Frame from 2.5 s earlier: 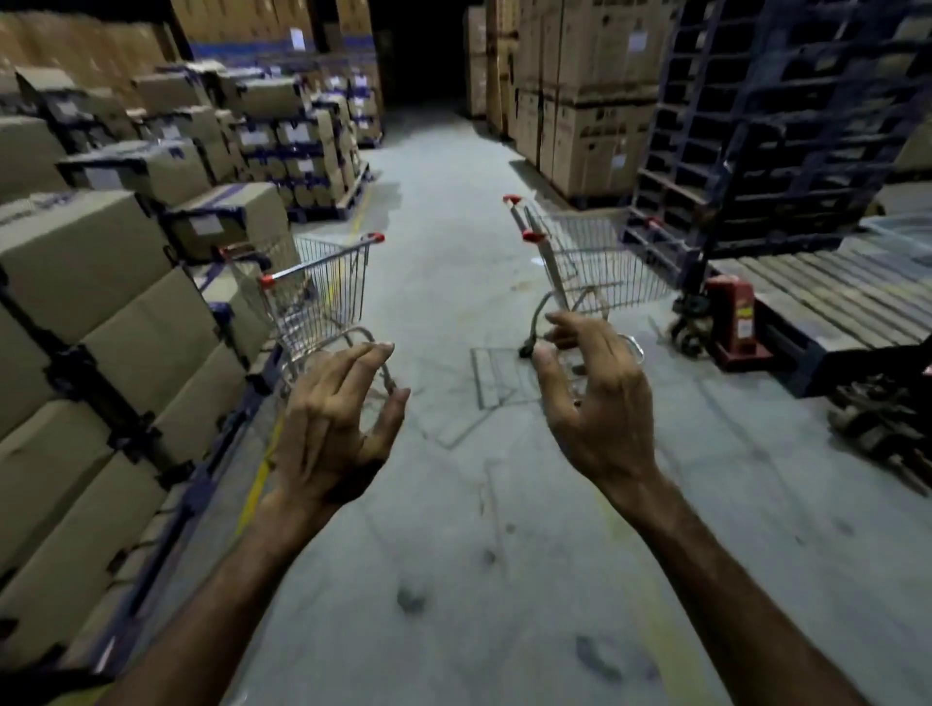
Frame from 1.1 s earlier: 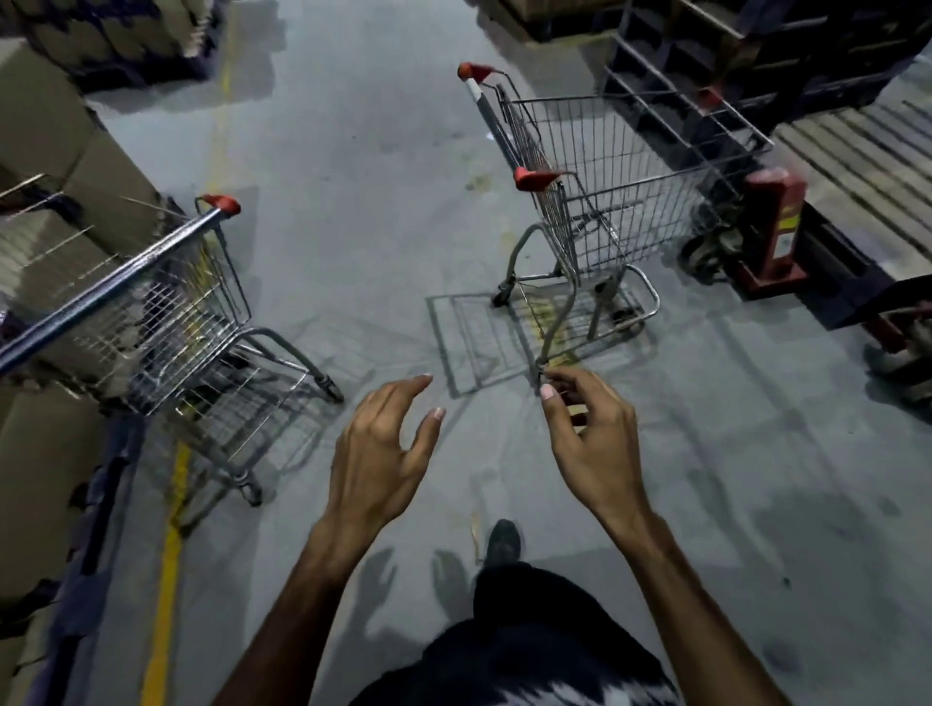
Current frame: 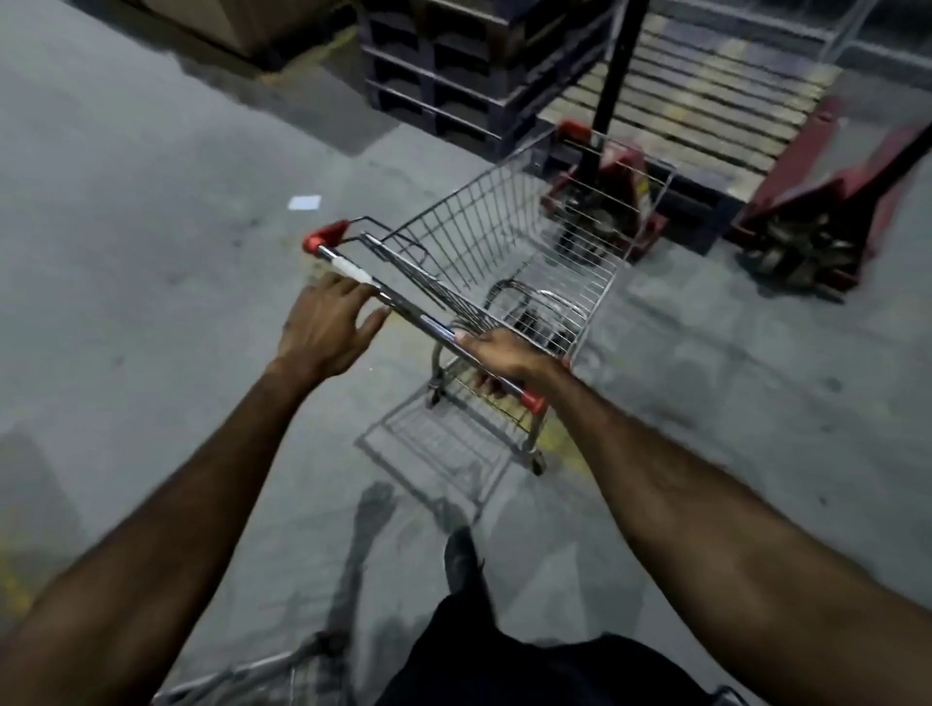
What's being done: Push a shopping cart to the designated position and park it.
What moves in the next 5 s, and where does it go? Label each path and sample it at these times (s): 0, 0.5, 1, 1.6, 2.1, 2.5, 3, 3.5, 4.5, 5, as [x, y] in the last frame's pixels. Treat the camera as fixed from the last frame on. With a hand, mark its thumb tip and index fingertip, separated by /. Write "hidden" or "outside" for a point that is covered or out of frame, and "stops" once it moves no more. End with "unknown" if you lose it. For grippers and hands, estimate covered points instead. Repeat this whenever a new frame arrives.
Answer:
wire shopping cart with red front-left corner guard: [502, 280] [550, 295] [639, 388] [881, 593] outside outside outside outside hidden hidden
left hand: [385, 308]/[372, 299] [459, 360]/[419, 351] [606, 581]/[532, 529] outside/[707, 573] outside outside outside unknown
right hand: [458, 335]/[469, 366] [562, 402]/[609, 437] [722, 622]/[785, 672] outside outside outside outside unknown

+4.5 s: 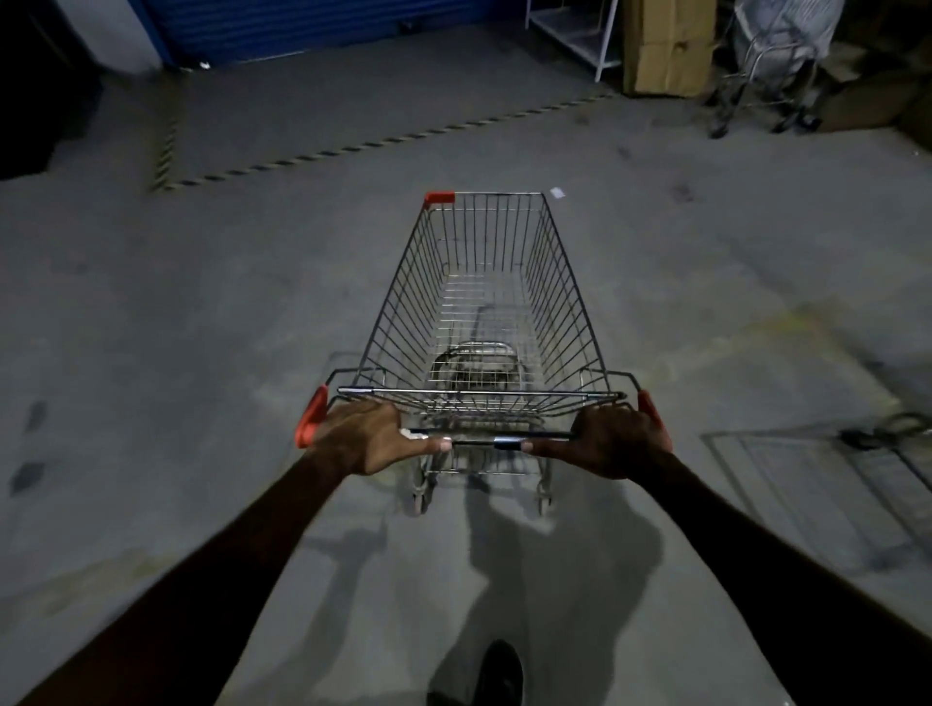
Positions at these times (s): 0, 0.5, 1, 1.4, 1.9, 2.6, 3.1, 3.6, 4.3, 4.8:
wire shopping cart with red front-left corner guard: [481, 332] [494, 159] [536, 62] [584, 15] outside outside outside outside outside outside
left hand: [460, 432]/[387, 451] [485, 243]/[445, 262] [524, 137]/[500, 157] [561, 80]/[519, 103] [594, 36]/[562, 64] outside/[572, 11] outside outside outside outside
right hand: [523, 440]/[585, 453] [534, 254]/[585, 281] [560, 146]/[595, 173] [591, 86]/[614, 113] [620, 38]/[645, 58] outside/[645, 12] outside outside outside outside

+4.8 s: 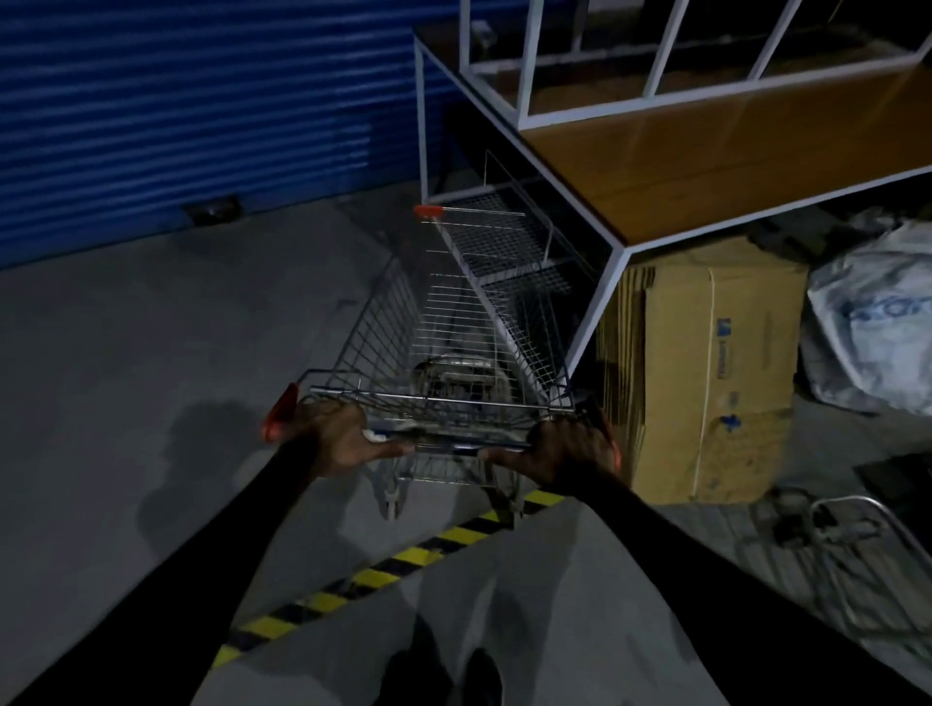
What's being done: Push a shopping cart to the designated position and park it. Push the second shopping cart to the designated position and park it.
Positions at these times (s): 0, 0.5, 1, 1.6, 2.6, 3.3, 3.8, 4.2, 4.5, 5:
wire shopping cart with red front-left corner guard: [459, 346] [461, 310] [463, 306] [489, 376] stops
wire shopping cart with two red front corner guards: [881, 546] [881, 546] [881, 546] [881, 546] [881, 546] [881, 546] [881, 546] outside outside outside
left hand: [420, 446]/[358, 447] [416, 355]/[383, 344] [419, 352]/[399, 334] [621, 646]/[604, 608] outside outside outside outside outside outside
right hand: [485, 450]/[554, 467] [475, 364]/[529, 394] [494, 369]/[523, 365] outside unknown

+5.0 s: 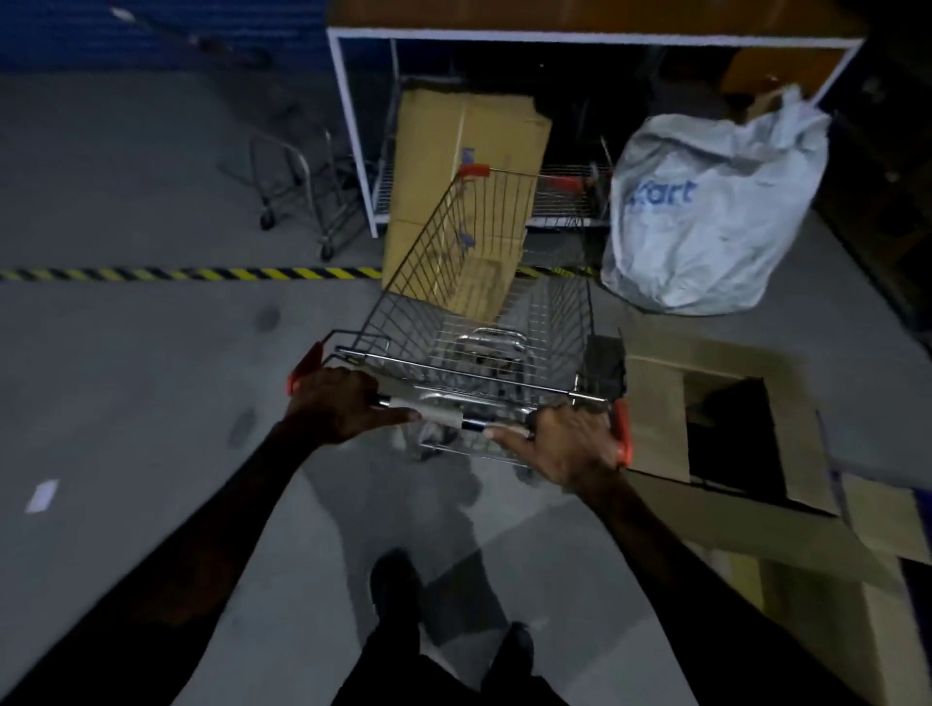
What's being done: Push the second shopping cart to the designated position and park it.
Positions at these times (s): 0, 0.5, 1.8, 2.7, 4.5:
wire shopping cart with two red front corner guards: [488, 320] [427, 356] [233, 340] [140, 250] [128, 104]
left hand: [421, 408]/[373, 413] [464, 524]/[391, 529] [227, 422]/[185, 487] [26, 260]/outside unknown
right hand: [487, 430]/[541, 444] [524, 501]/[561, 497] [291, 387]/[351, 358] [91, 246]/[151, 232] [14, 37]/[49, 35]

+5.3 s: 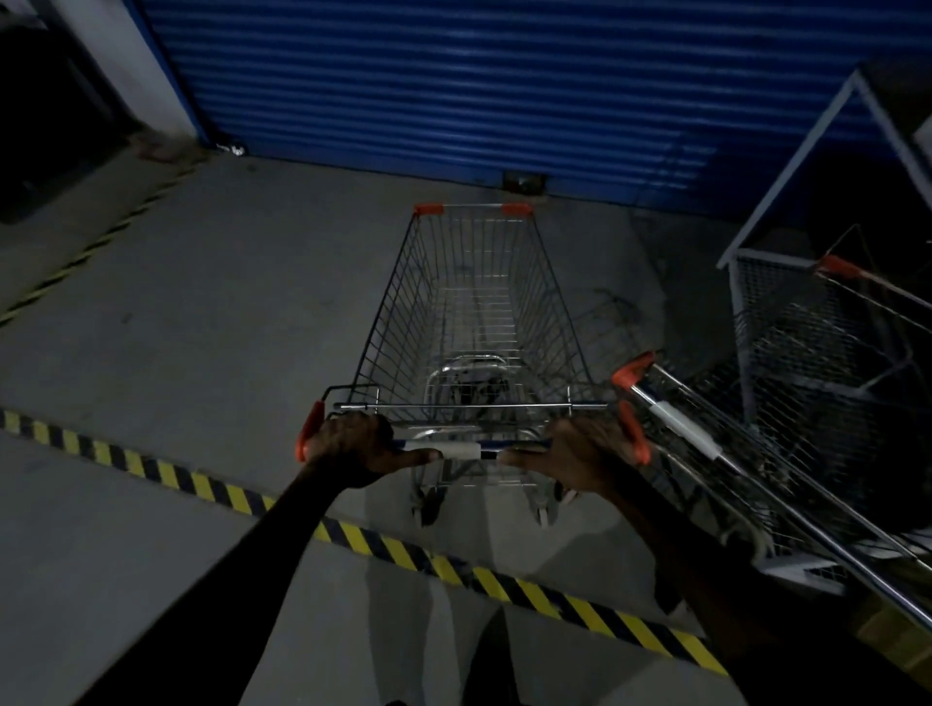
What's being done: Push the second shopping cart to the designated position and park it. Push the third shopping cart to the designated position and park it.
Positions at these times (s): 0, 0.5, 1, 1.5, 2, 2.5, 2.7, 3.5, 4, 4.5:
wire shopping cart with two red front corner guards: [473, 342] [479, 339] [500, 357] [500, 357] hidden hidden hidden hidden hidden hidden
right hand: [502, 454]/[567, 462] [522, 486]/[537, 453] outside unknown

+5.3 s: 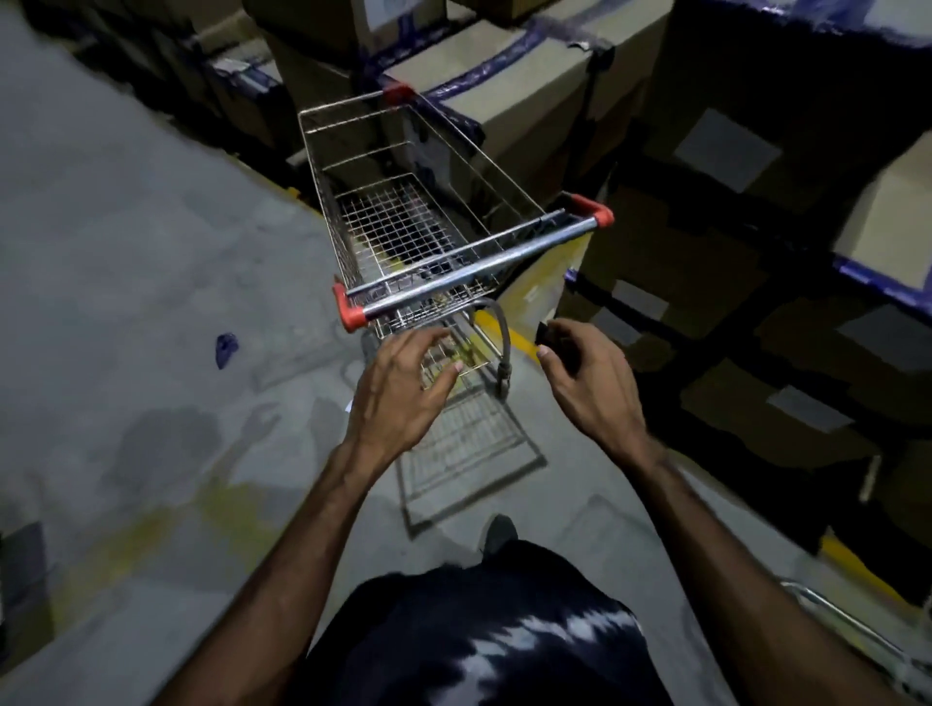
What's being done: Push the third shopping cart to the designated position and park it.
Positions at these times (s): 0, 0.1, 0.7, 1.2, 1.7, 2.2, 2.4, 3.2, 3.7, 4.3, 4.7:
wire shopping cart with red front-right corner guard: [422, 233] [422, 233] [391, 211] [337, 240] [313, 367] [197, 653] outside outside hidden hidden hidden
left hand: [459, 364]/[448, 334] [451, 332]/[440, 305] [419, 290]/[390, 310] [311, 339]/[289, 345] [223, 396]/[227, 355] [158, 519]/[225, 440] [162, 584]/[254, 500] outside outside unknown
right hand: [539, 346]/[548, 323] [526, 302]/[534, 280] [471, 273]/[523, 262] [396, 352]/[435, 355] [232, 472]/[301, 514] [58, 661]/outside outside outside outside unknown

